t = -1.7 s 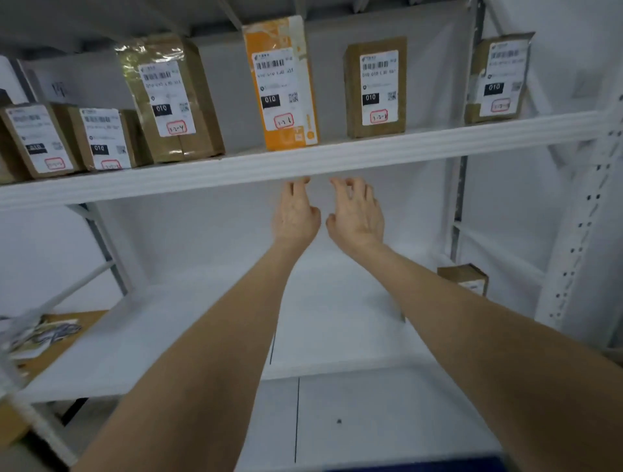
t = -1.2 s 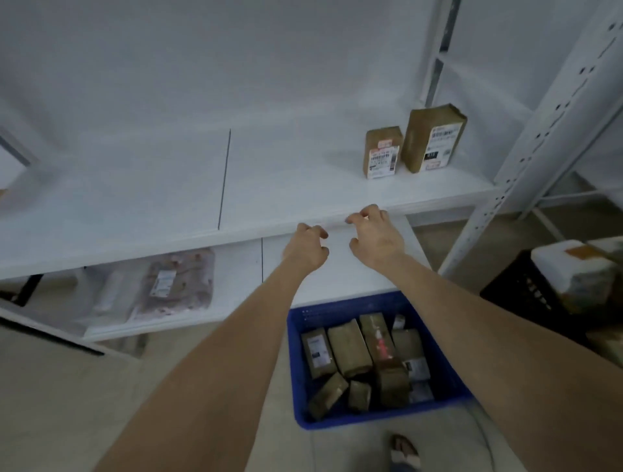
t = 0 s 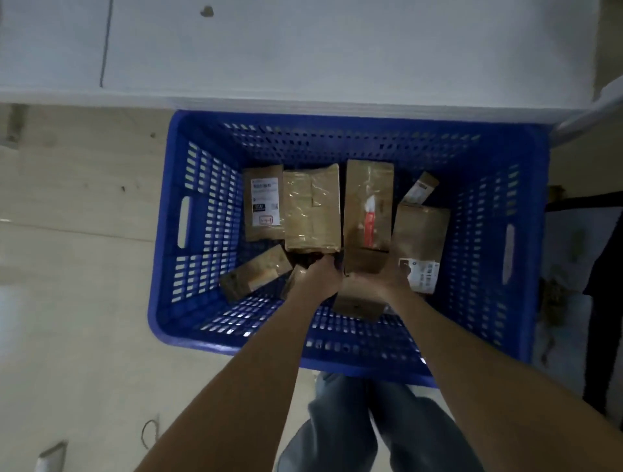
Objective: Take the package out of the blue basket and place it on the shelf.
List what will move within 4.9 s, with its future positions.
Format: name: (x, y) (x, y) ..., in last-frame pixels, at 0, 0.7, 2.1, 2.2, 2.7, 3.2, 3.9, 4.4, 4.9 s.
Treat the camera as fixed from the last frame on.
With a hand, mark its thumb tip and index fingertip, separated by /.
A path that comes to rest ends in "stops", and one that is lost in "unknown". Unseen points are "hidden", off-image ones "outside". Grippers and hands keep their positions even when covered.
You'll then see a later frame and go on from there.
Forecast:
brown box with 060 label: (361, 284) (331, 204) hidden hidden hidden hidden hidden hidden hidden
left hand: (336, 268)/(332, 269) (287, 126)/(283, 188) unknown
right hand: (342, 272)/(383, 253) (366, 149)/(352, 189) unknown

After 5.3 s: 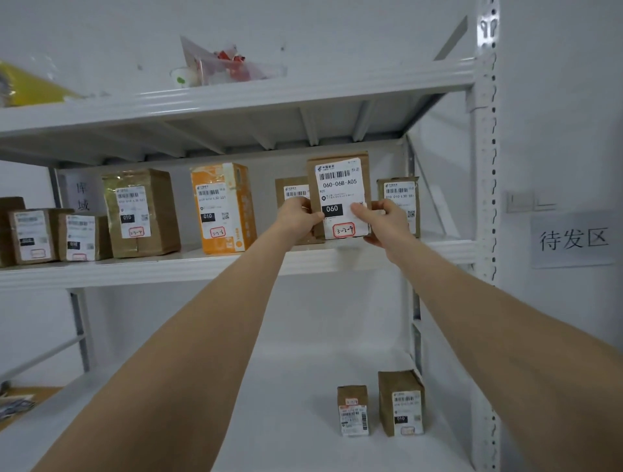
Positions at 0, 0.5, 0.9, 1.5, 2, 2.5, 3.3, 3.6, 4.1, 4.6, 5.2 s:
brown box with 060 label: (340, 199) (361, 206) (358, 215) (354, 216) (351, 217) (350, 217) (358, 212) hidden hidden hidden hidden
left hand: (321, 213)/(318, 208) (340, 219)/(338, 214) (338, 230)/(337, 229) (339, 203)/(344, 173) (335, 207)/(343, 179) (335, 211)/(342, 181) (320, 301)/(323, 278) (313, 426)/(313, 399) outside outside outside
right hand: (351, 204)/(365, 207) (370, 213)/(378, 214) (368, 224)/(378, 225) (354, 223)/(360, 177) (360, 222)/(357, 183) (360, 221)/(357, 184) (333, 300)/(328, 277) (341, 430)/(330, 401) outside outside outside

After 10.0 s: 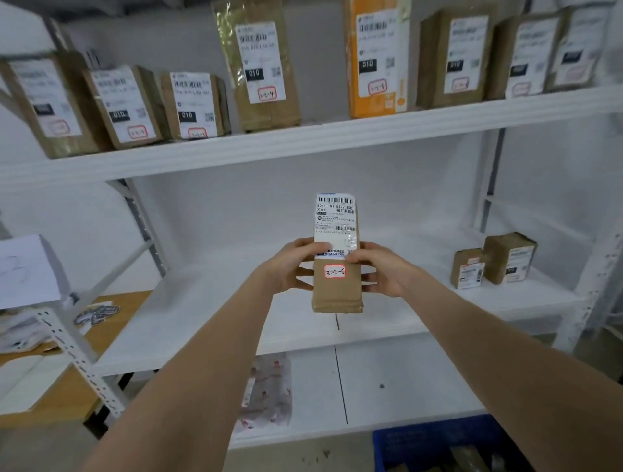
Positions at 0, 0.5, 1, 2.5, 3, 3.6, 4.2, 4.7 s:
tall taped box with narrow labeled side: (337, 253) (365, 139) (351, 4) (324, 49) (330, 46) (326, 53) (323, 55) (316, 50)
left hand: (333, 247)/(324, 245) (357, 133)/(337, 130) outside (318, 26)/outside (323, 14)/outside (315, 24)/outside (310, 21)/outside (303, 38)/outside
right hand: (344, 261)/(342, 249) (371, 151)/(370, 131) (359, 25)/outside (326, 84)/(341, 39) (331, 72)/(331, 14) (335, 78)/(329, 29) (332, 82)/(328, 36) (340, 85)/(336, 42)

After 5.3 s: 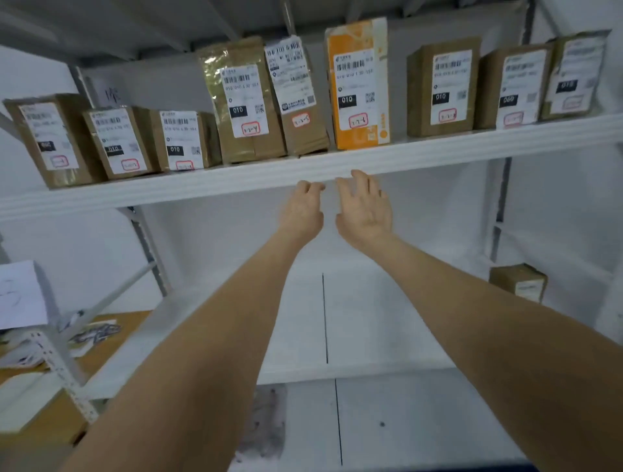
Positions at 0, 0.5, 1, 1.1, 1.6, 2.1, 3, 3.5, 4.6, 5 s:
long brown box with red tape strip: hidden outside outside outside outside outside outside outside (499, 458) (476, 411)
left hand: (311, 210)/(318, 183) (357, 403)/(358, 373) outside outside outside outside outside (466, 462)/outside (520, 449)/(510, 451) (509, 428)/(476, 413)
right hand: (344, 212)/(340, 175) (394, 413)/(389, 375) outside outside outside outside outside outside (551, 449)/(530, 434) (526, 428)/(519, 433)

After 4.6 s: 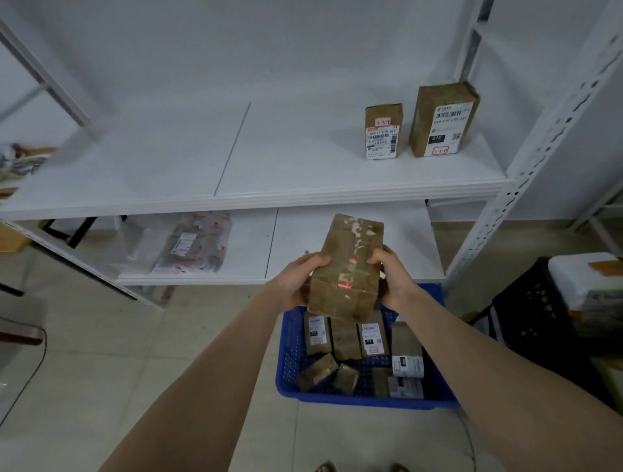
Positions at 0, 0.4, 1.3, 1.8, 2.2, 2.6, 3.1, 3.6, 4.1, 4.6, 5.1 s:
long brown box with red tape strip: (348, 268) (338, 231) (334, 226) (332, 240) (342, 229) (350, 222) (326, 245) (315, 236) (331, 197) (334, 189) (304, 178)
left hand: (332, 259)/(333, 261) (315, 242)/(307, 231) (321, 239)/(305, 209) (322, 210)/(313, 235) (327, 231)/(313, 227) (349, 245)/(319, 209) (295, 260)/(314, 203) (290, 243)/(314, 184) (330, 224)/(322, 211) (318, 225)/(313, 203) (260, 217)/(258, 184)
right hand: (363, 260)/(365, 250) (336, 243)/(341, 247) (354, 205)/(349, 211) (355, 244)/(347, 221) (362, 230)/(373, 233) (351, 227)/(358, 234) (359, 216)/(366, 229) (349, 216)/(347, 234) (343, 216)/(345, 221) (337, 221)/(344, 218) (285, 215)/(290, 194)

